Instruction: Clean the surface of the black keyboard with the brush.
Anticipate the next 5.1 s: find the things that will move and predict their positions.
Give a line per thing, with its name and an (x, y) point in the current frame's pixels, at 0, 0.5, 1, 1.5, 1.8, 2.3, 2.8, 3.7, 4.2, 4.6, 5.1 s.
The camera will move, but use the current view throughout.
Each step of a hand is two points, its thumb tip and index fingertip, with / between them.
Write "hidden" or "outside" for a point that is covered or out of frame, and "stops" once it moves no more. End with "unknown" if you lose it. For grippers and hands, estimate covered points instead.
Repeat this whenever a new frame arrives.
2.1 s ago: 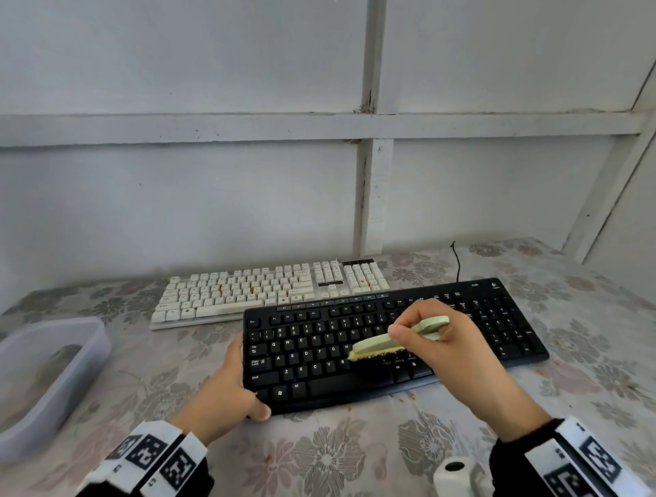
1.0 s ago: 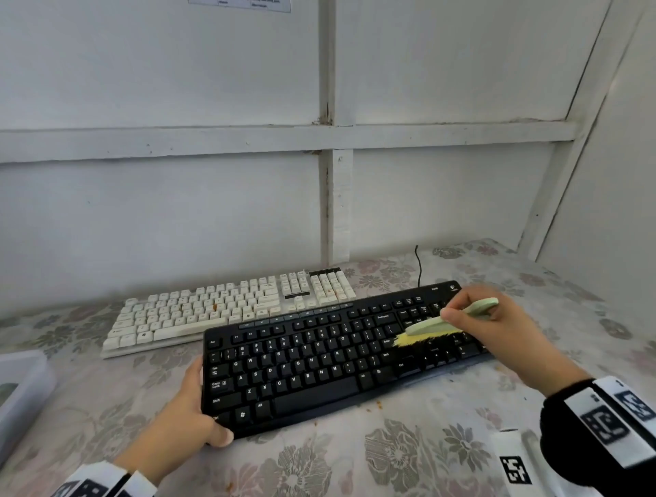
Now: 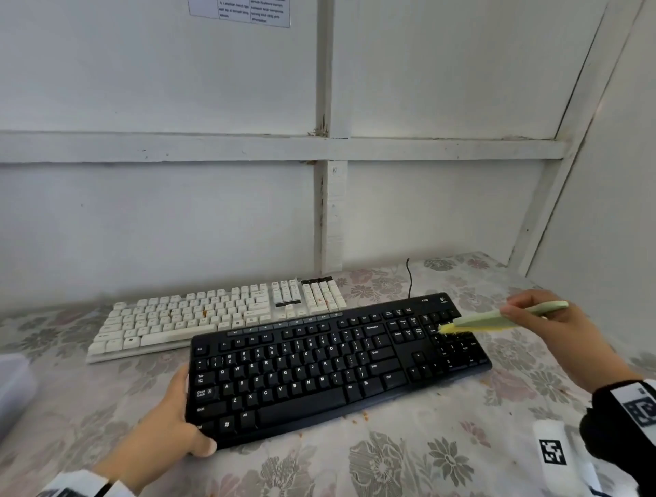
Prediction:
green hand brush with yellow bristles: (490, 321) (314, 357) (227, 411) (283, 388) (308, 386) (348, 376) (377, 368) (467, 345) (493, 329) (256, 440) (306, 426)
left hand: (186, 477)/(189, 374) (206, 455)/(209, 360) (210, 454)/(209, 355) (208, 452)/(212, 357) (206, 450)/(213, 355) (206, 451)/(212, 352) (206, 452)/(213, 355) (202, 456)/(212, 357) (206, 459)/(214, 359) (210, 458)/(214, 355) (208, 453)/(211, 355)
right hand: (497, 301)/(507, 316) (317, 344)/(321, 352) (222, 392)/(233, 395) (281, 370)/(289, 379) (312, 365)/(318, 382) (352, 359)/(356, 375) (382, 352)/(391, 367) (474, 331)/(481, 342) (495, 313)/(498, 329) (263, 451)/(256, 451) (310, 435)/(307, 419)

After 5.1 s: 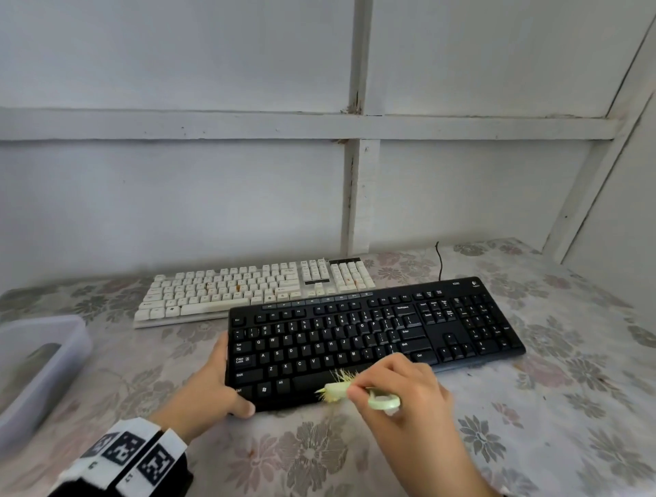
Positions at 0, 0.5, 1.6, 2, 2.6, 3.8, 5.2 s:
green hand brush with yellow bristles: (345, 391) (376, 379) (485, 345) (517, 337) (527, 342) (517, 334) (489, 380)
black keyboard: (373, 337) (371, 338) (366, 341) (367, 342) (366, 342) (362, 354) (362, 355)
left hand: (247, 413)/(248, 325) (245, 414)/(246, 325) (248, 418)/(245, 327) (243, 418)/(252, 330) (244, 415)/(253, 327) (233, 433)/(258, 348) (263, 416)/(244, 342)
right hand: (351, 399)/(346, 386) (375, 387)/(378, 397) (492, 346)/(491, 351) (523, 329)/(529, 336) (545, 335)/(544, 337) (536, 325)/(518, 312) (529, 357)/(499, 339)

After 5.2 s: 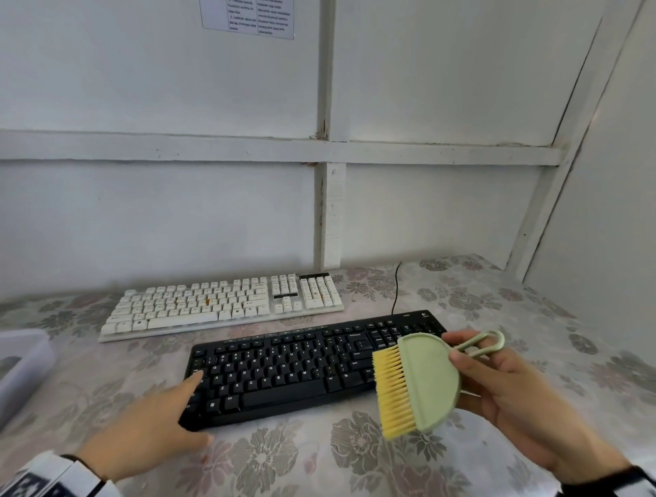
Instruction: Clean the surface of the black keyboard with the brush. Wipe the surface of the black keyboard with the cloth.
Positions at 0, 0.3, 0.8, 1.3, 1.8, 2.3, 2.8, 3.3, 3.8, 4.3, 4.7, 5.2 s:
green hand brush with yellow bristles: (424, 381) (427, 380) (342, 357) (95, 311) outside outside outside outside (4, 379) outside outside outside
black keyboard: (323, 365) (325, 356) (325, 356) (325, 356) (325, 356) (325, 356) (325, 356) (325, 356) (325, 356) (325, 356) (325, 356) (345, 358)
rolled gray cloth: (6, 369) (6, 369) (6, 369) (6, 369) (6, 369) (6, 369) outside outside (6, 364) (127, 348) (258, 342) (268, 352)
left hand: (218, 424)/(205, 353) (213, 455)/(199, 374) outside/(79, 411) outside outside outside outside outside outside outside (59, 381)/(68, 328) (222, 415)/(210, 354)
right hand: (455, 358)/(436, 344) (472, 382)/(445, 352) (347, 375)/(347, 340) (18, 324)/(0, 293) outside outside outside/(16, 369) outside/(7, 347) (5, 337)/(33, 316) (120, 319)/(140, 301) (251, 320)/(251, 313) (246, 334)/(254, 333)

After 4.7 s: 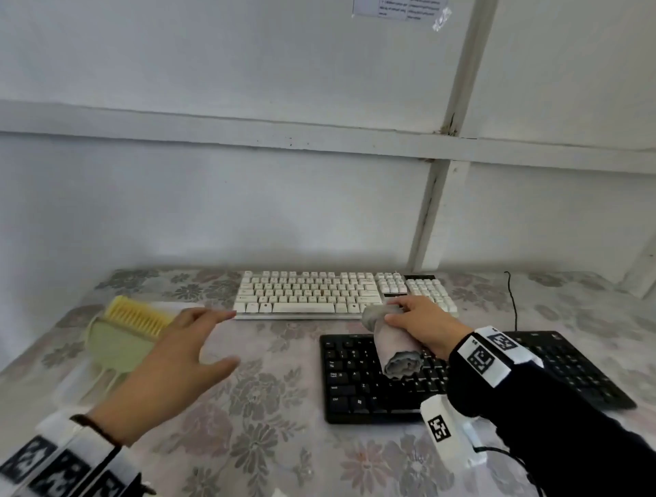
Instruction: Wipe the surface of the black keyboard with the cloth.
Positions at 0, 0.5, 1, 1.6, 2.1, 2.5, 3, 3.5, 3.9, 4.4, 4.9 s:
black keyboard: (466, 374) (499, 369) (504, 361) (476, 366) (495, 367) (495, 367) (501, 362) (498, 367) stops
rolled gray cloth: (394, 343) (399, 354) (363, 356) (435, 345) (525, 347) (489, 330) (390, 351) (511, 351) (548, 338) (555, 343) (506, 330)
left hand: (243, 359)/(243, 309) (376, 415)/(347, 348) (376, 424)/(348, 352) (373, 419)/(341, 338) (371, 420)/(358, 348) (378, 426)/(345, 340) (365, 424)/(361, 355) (376, 430)/(363, 358) (374, 427)/(365, 357) (375, 429)/(361, 357) (368, 426)/(358, 360)
right hand: (385, 320)/(381, 312) (378, 334)/(379, 331) (343, 333)/(337, 329) (415, 328)/(403, 328) (506, 332)/(478, 327) (454, 312)/(450, 317) (371, 331)/(365, 331) (493, 334)/(465, 327) (544, 321)/(517, 320) (529, 328)/(523, 330) (483, 311)/(484, 313)

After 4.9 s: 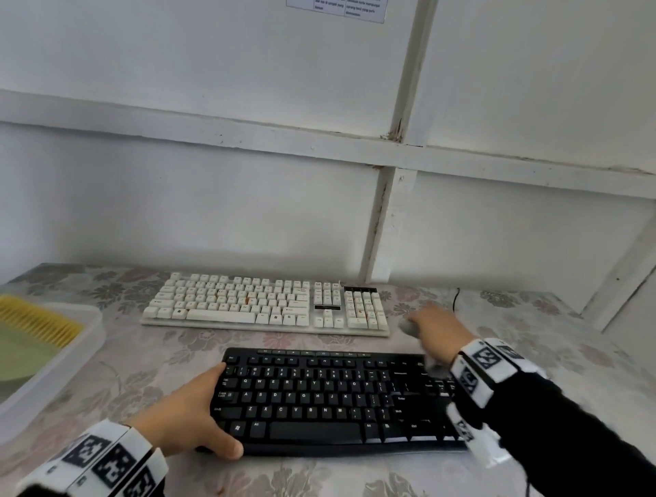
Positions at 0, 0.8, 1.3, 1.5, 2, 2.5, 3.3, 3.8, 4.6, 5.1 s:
rolled gray cloth: (428, 354) (312, 381) (412, 373) (324, 362) (268, 379) (360, 378) (424, 384) (500, 382) (433, 353) (254, 390)
left hand: (239, 456)/(246, 380) (238, 458)/(237, 363) (242, 452)/(241, 363) (242, 450)/(237, 359) (240, 449)/(234, 358) (240, 455)/(237, 361) (246, 454)/(237, 359) (237, 465)/(236, 362) (244, 467)/(236, 363) (241, 448)/(227, 367)
right hand: (405, 331)/(409, 333) (319, 358)/(313, 370) (396, 348)/(402, 358) (302, 337)/(313, 350) (262, 347)/(259, 352) (339, 351)/(342, 362) (403, 355)/(393, 350) (479, 356)/(481, 361) (400, 325)/(409, 340) (244, 354)/(242, 368)

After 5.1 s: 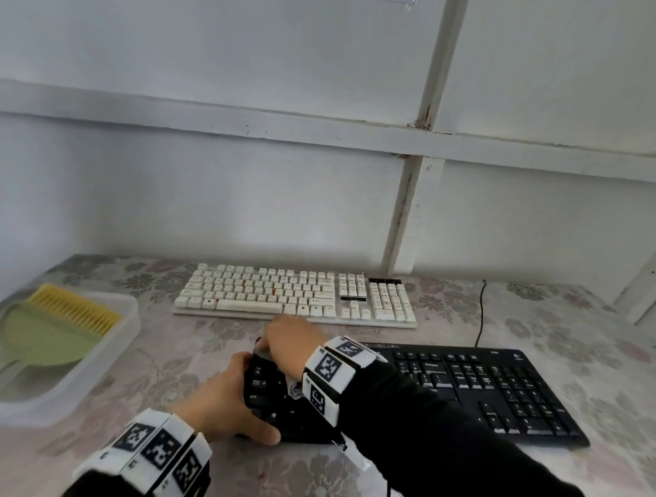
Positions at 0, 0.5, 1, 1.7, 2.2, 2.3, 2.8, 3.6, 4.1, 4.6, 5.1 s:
rolled gray cloth: (287, 379) (355, 379) (363, 367) (376, 382) (293, 372) (286, 380) (386, 383) (465, 391) (499, 387) (417, 383) (508, 386)
left hand: (278, 434)/(260, 356) (279, 439)/(263, 354) (279, 438)/(265, 354) (279, 440)/(264, 355) (276, 437)/(264, 355) (275, 435)/(264, 354) (280, 441)/(263, 353) (281, 456)/(265, 355) (280, 457)/(266, 356) (279, 452)/(264, 354) (277, 460)/(267, 356)
right hand: (276, 343)/(275, 358) (340, 350)/(333, 354) (324, 338)/(339, 356) (356, 353)/(358, 362) (262, 343)/(279, 353) (263, 347)/(271, 359) (369, 353)/(368, 360) (431, 356)/(443, 358) (468, 358)/(460, 357) (389, 351)/(381, 344) (478, 348)/(502, 362)

